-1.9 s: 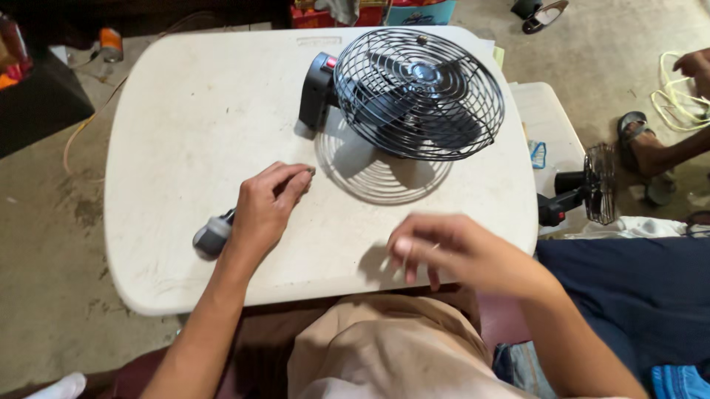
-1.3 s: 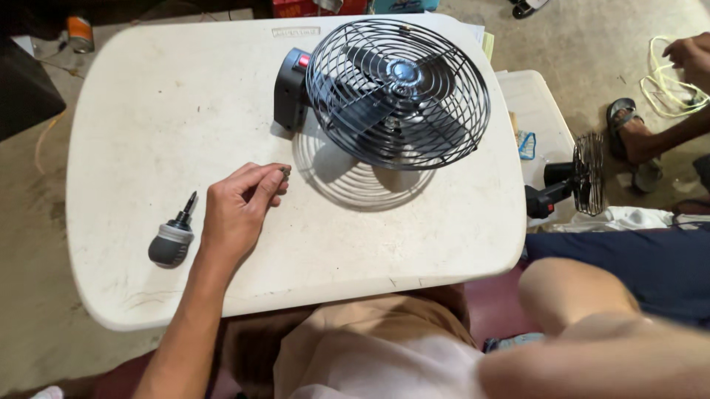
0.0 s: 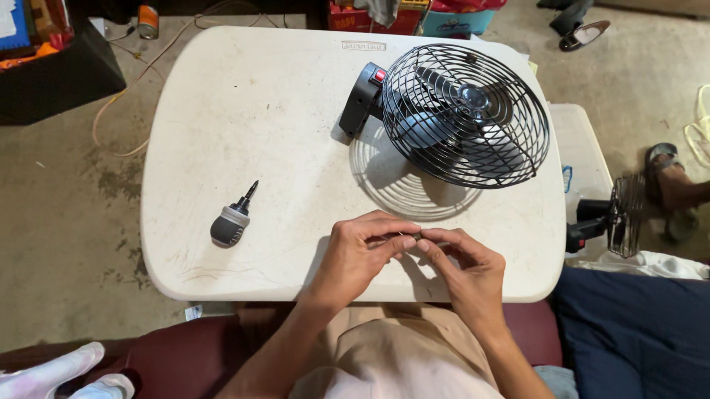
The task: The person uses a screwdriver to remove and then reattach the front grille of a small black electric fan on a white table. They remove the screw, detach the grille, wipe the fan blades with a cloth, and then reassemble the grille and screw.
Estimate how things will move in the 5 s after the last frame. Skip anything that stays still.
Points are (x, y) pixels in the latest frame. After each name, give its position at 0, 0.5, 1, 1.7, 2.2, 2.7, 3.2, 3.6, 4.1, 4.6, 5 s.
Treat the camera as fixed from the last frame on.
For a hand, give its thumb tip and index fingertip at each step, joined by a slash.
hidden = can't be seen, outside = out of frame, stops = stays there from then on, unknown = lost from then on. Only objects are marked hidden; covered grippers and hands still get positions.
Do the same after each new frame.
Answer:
small black electric fan: (455, 117) (455, 117) (455, 117) (473, 96) (469, 91) (474, 95) (464, 114) (470, 111) (482, 118) (476, 123) (475, 109)
small metal grille clip with screw: (418, 236) (383, 216) (344, 193) (344, 193) (344, 193) (344, 193) (344, 193) (345, 189) (451, 84) (468, 81) (489, 87)
left hand: (412, 242)/(417, 227) (395, 214)/(397, 200) (391, 136)/(400, 104) (452, 68)/(463, 47) (454, 69)/(457, 58) (438, 62)/(440, 56) (350, 207)/(350, 178) (341, 204)/(337, 195) (429, 109)/(442, 88) (451, 105)/(472, 80) (464, 121)/(481, 77)
right hand: (424, 248)/(424, 235) (439, 226)/(436, 211) (435, 159)/(450, 131) (511, 91)/(514, 70) (510, 97)/(514, 83) (552, 93)/(542, 81) (538, 138)/(531, 119) (538, 137)/(531, 118) (521, 128)/(520, 103) (510, 110)/(520, 89) (482, 143)/(504, 112)

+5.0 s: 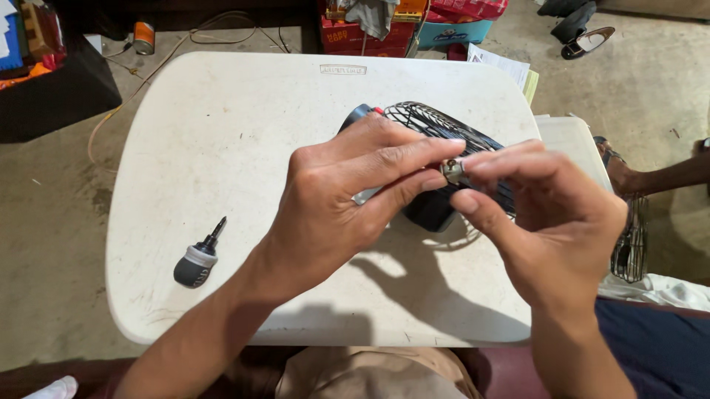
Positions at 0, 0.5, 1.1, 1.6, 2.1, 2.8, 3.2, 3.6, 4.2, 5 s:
small black electric fan: (438, 133) (438, 133) (438, 133) (438, 133) (438, 133) (438, 133) (438, 133) (438, 133) (486, 163) (467, 162)
small metal grille clip with screw: (453, 170) (465, 182) (445, 158) (425, 155) (454, 182) (434, 211) (429, 224) (420, 168) (451, 144) (444, 147)
left hand: (435, 183)/(450, 142) (447, 190)/(473, 160) (435, 167)/(443, 142) (414, 163)/(414, 141) (442, 201)/(451, 167) (414, 225)/(428, 176) (403, 232)/(425, 213) (418, 166)/(425, 154) (429, 142)/(445, 130) (434, 146)/(443, 133)
right hand: (460, 198)/(484, 165) (473, 193)/(498, 137) (476, 160)/(468, 108) (457, 179)/(452, 142) (479, 179)/(467, 137) (458, 213)/(451, 175) (448, 220)/(430, 186) (473, 220)/(486, 197) (513, 184)/(520, 158) (459, 179)/(478, 156)

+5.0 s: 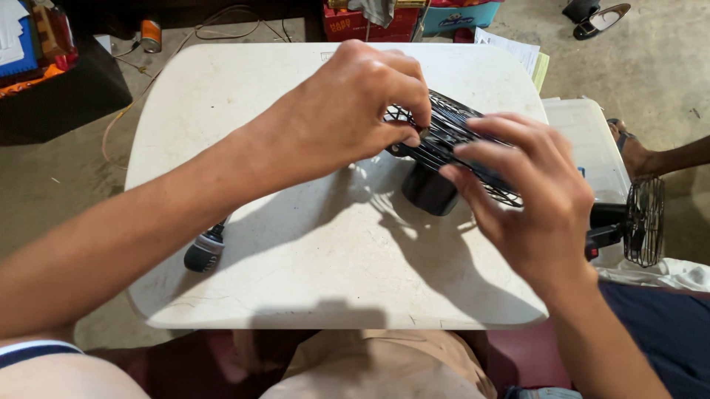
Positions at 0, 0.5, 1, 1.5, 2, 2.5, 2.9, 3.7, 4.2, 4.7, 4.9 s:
small black electric fan: (446, 146) (446, 142) (447, 148) (449, 145) (453, 141) (453, 142) (453, 145) (471, 157) (469, 160) (437, 145) (433, 144)
small metal grille clip with screw: (420, 132) (426, 133) (430, 137) (431, 136) (438, 135) (438, 138) (438, 137) hidden hidden (458, 153) (458, 153)
left hand: (420, 133)/(428, 119) (418, 135)/(426, 125) (423, 145)/(431, 130) (423, 139)/(430, 134) (430, 138)/(422, 136) (432, 142)/(438, 128) (427, 143)/(431, 128) (457, 164)/(459, 147) (461, 165)/(459, 148) (230, 235)/(191, 202) (239, 234)/(210, 211)
right hand: (446, 165)/(463, 140) (452, 169)/(455, 153) (459, 166)/(458, 156) (464, 166)/(460, 154) (471, 163)/(468, 156) (469, 164)/(463, 155) (461, 158)/(468, 139) (476, 181)/(508, 136) (475, 177)/(503, 139) (473, 181)/(504, 149) (459, 182)/(494, 152)

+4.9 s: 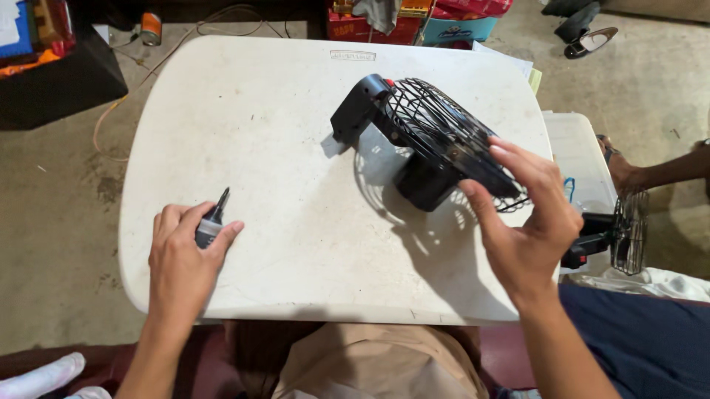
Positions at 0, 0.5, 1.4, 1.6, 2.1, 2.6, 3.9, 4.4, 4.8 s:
small black electric fan: (438, 144) (428, 146) (425, 133) (425, 131) (427, 130) (430, 129) (433, 129) stops
stubby gray and black screwdriver: (209, 228) (343, 208) (390, 167) (393, 166) (416, 157) (433, 150) (470, 147) (465, 154) (459, 145)
small metal grille clip with screw: (457, 152) (457, 152) (429, 147) (428, 147) (426, 147) hidden (430, 142) stops
left hand: (241, 229)/(214, 206) (391, 219)/(379, 177) (411, 182)/(399, 147) (422, 179)/(398, 143) (435, 163)/(404, 116) (402, 203)/(423, 162) (367, 195)/(439, 155) (406, 196)/(421, 128) (408, 141)/(346, 157)
right hand: (461, 182)/(495, 153) (444, 188)/(485, 158) (422, 156)/(439, 138) (426, 160)/(442, 141) (430, 157)/(438, 140) (425, 156)/(441, 140) (432, 151)/(447, 144) stops

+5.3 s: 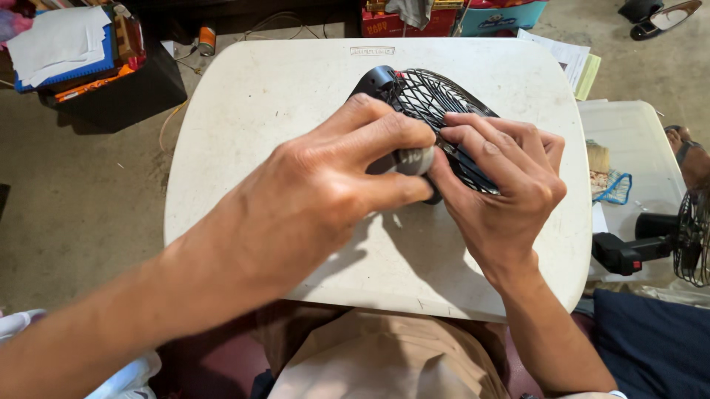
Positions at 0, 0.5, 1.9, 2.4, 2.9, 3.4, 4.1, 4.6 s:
stubby gray and black screwdriver: (410, 158) (392, 135) (410, 149) (410, 176) (378, 144) (410, 171) (395, 148) (407, 171)
left hand: (376, 204)/(421, 180) (411, 161)/(369, 134) (417, 180)/(384, 145) (369, 206)/(396, 197) (415, 153)/(332, 168) (348, 211)/(398, 202) (420, 170)/(362, 151) (360, 207)/(410, 194)
right hand: (434, 148)/(448, 136) (436, 149)/(447, 140) (431, 151)/(444, 138) (432, 157)/(441, 138) (429, 161)/(441, 144) (438, 163)/(447, 142) (432, 164)/(446, 144) (438, 159)/(448, 142)

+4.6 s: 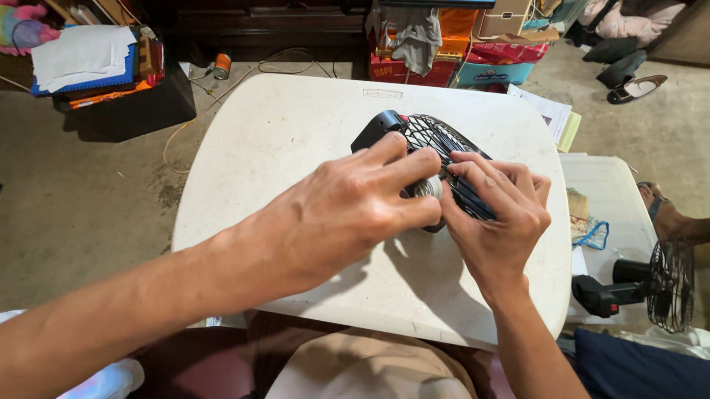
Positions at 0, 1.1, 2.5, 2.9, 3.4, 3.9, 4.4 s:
stubby gray and black screwdriver: (425, 188) (419, 168) (416, 173) (408, 168) (412, 171) (408, 156) (408, 168)
left hand: (382, 217)/(427, 207) (390, 192)/(429, 178) (393, 197)/(422, 170) (434, 188)/(376, 181) (413, 215)/(435, 181) (431, 174)/(400, 143) (424, 195)/(390, 162)

